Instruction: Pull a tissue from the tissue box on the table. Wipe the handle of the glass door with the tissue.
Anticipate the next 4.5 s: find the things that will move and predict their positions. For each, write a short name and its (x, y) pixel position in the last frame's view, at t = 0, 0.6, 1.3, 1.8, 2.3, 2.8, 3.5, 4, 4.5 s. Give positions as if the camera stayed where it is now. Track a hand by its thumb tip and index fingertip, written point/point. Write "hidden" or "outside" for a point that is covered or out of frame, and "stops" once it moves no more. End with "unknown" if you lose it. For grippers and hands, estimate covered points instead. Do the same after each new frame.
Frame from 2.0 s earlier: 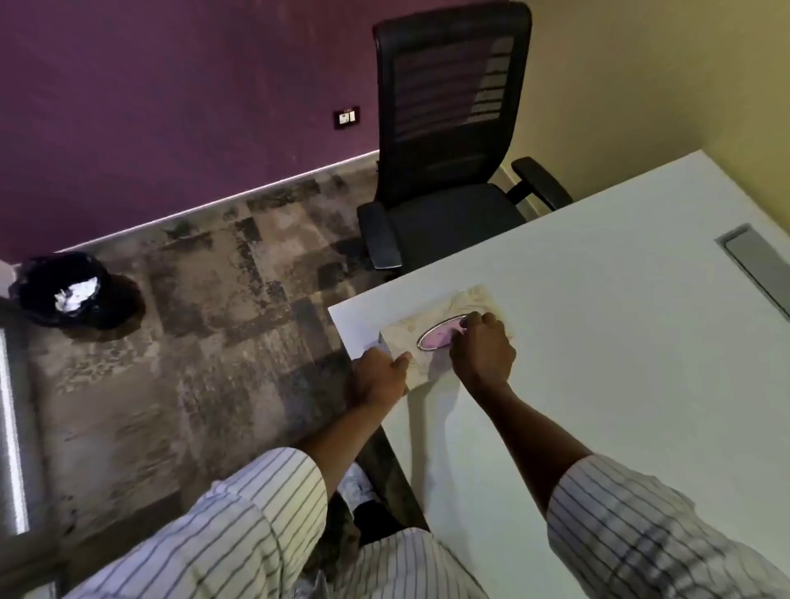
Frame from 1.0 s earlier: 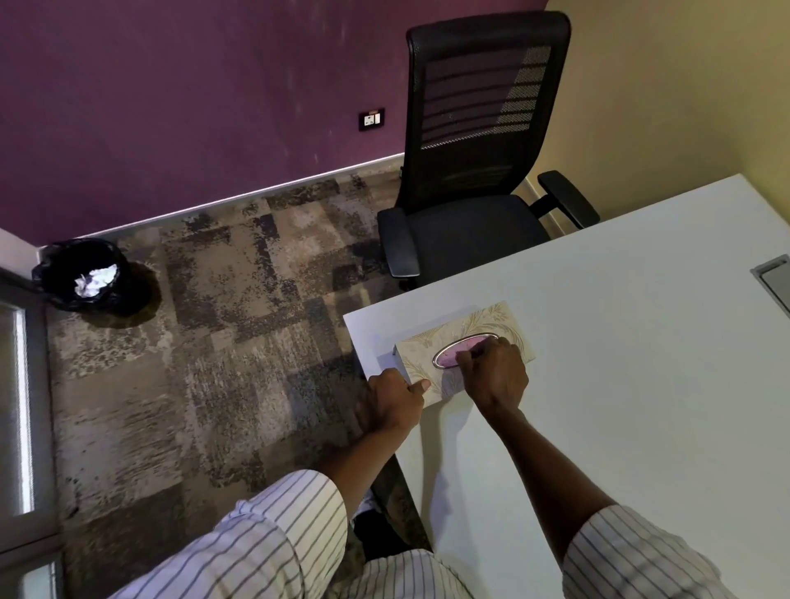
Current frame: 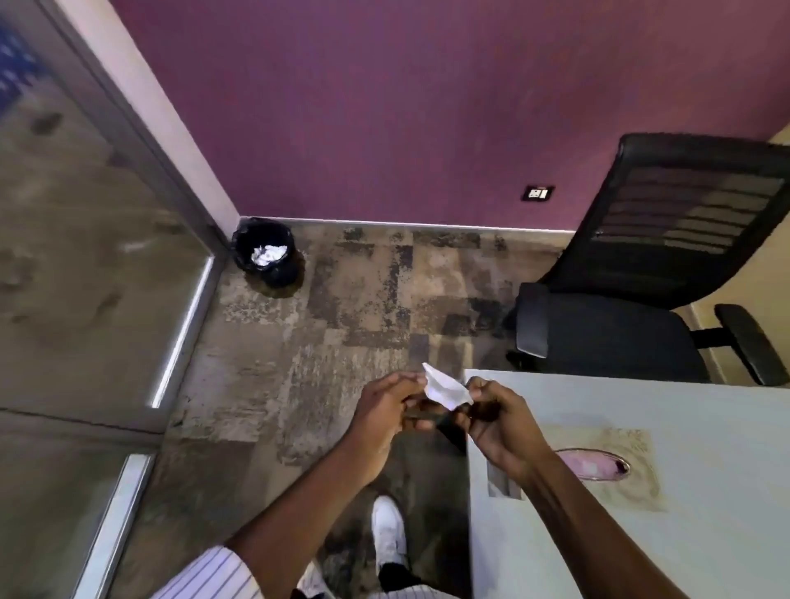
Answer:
white paper tissue: (446, 389) (201, 401) outside outside outside outside outside outside outside
left hand: (423, 385)/(430, 386) (193, 408)/(204, 402) outside outside outside outside outside outside outside
right hand: (468, 399)/(470, 400) (207, 395)/(211, 392) outside outside outside outside outside outside outside

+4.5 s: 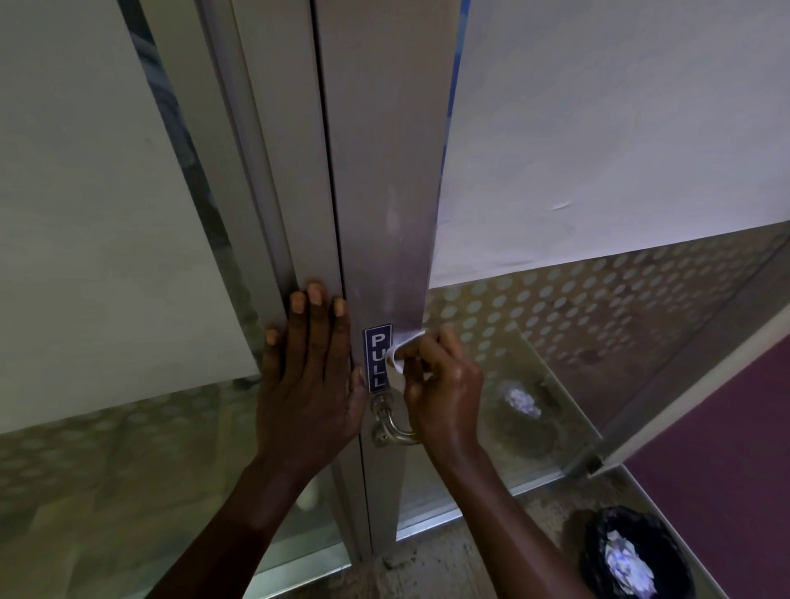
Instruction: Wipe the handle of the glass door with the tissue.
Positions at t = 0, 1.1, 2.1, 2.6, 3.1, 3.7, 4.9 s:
white paper tissue: (399, 356) (401, 363) (403, 317) (407, 300) (404, 307) (404, 318) (403, 314)
right hand: (417, 362)/(404, 359) (420, 375)/(404, 366) (422, 316)/(410, 313) (429, 298)/(420, 292) (428, 306)/(416, 301) (427, 325)/(411, 321) (427, 316)/(415, 311)

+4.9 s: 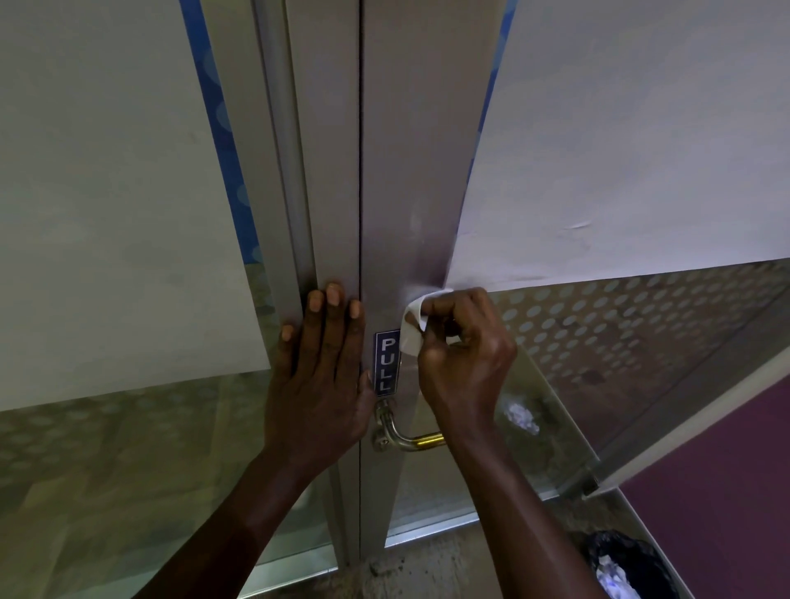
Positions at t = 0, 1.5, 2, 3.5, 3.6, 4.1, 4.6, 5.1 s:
white paper tissue: (416, 320) (412, 369) (494, 391) (469, 406) (468, 402) (412, 429) (462, 415) (426, 442)
right hand: (439, 324)/(428, 318) (429, 383)/(412, 376) (496, 401)/(498, 398) (481, 439)/(451, 418) (486, 436)/(455, 414) (419, 455)/(389, 427) (453, 428)/(475, 396) (441, 448)/(423, 430)

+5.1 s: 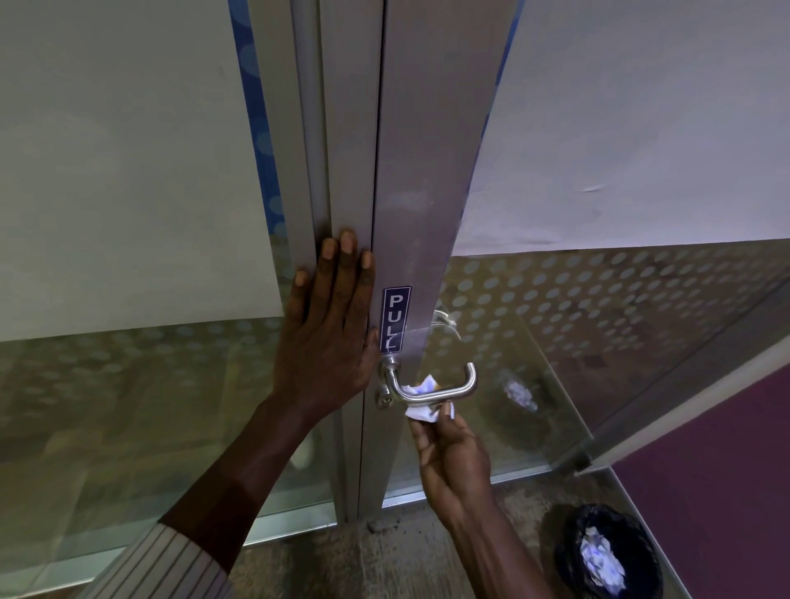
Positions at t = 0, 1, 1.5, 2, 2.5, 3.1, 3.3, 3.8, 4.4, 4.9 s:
white paper tissue: (427, 399) (448, 392) (466, 365) (457, 382) (420, 400) (464, 374) (464, 388) (419, 394) (456, 375) (456, 386)
right hand: (441, 405)/(425, 388) (400, 430)/(412, 392) (434, 412)/(450, 371) (485, 377)/(465, 366) (460, 391)/(430, 379) (439, 400)/(467, 364) (422, 434)/(451, 382) (395, 447)/(392, 386) (439, 390)/(456, 358) (483, 378)/(461, 370)

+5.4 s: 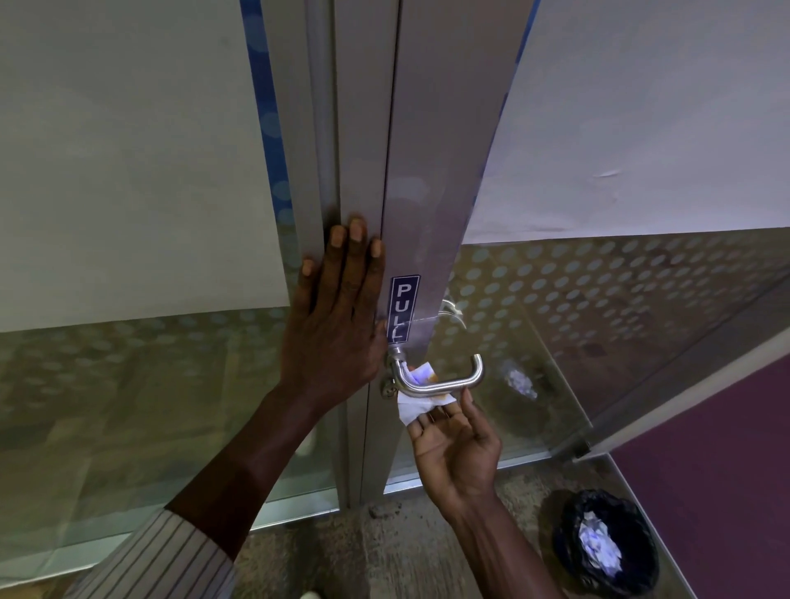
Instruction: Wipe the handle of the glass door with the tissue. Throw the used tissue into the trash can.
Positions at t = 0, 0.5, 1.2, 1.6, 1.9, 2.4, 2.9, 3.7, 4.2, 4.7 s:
white paper tissue: (422, 394) (470, 370) (435, 386) (459, 376) (477, 362) (513, 489) outside (704, 595) (695, 554) (666, 543)
left hand: (382, 306)/(363, 236) (382, 308)/(366, 236) (384, 309)/(364, 236) (381, 314)/(363, 236) (389, 331)/(368, 256) (486, 474)/(488, 429) outside (699, 592)/(694, 579) (640, 506)/(632, 503) (600, 509)/(592, 508)
right hand: (452, 387)/(430, 373) (479, 359)/(466, 350) (401, 442)/(404, 370) (464, 433)/(443, 373) (486, 429)/(470, 365) (528, 489)/(530, 476) outside outside/(714, 598) (702, 569)/(703, 563) (677, 557)/(674, 551)

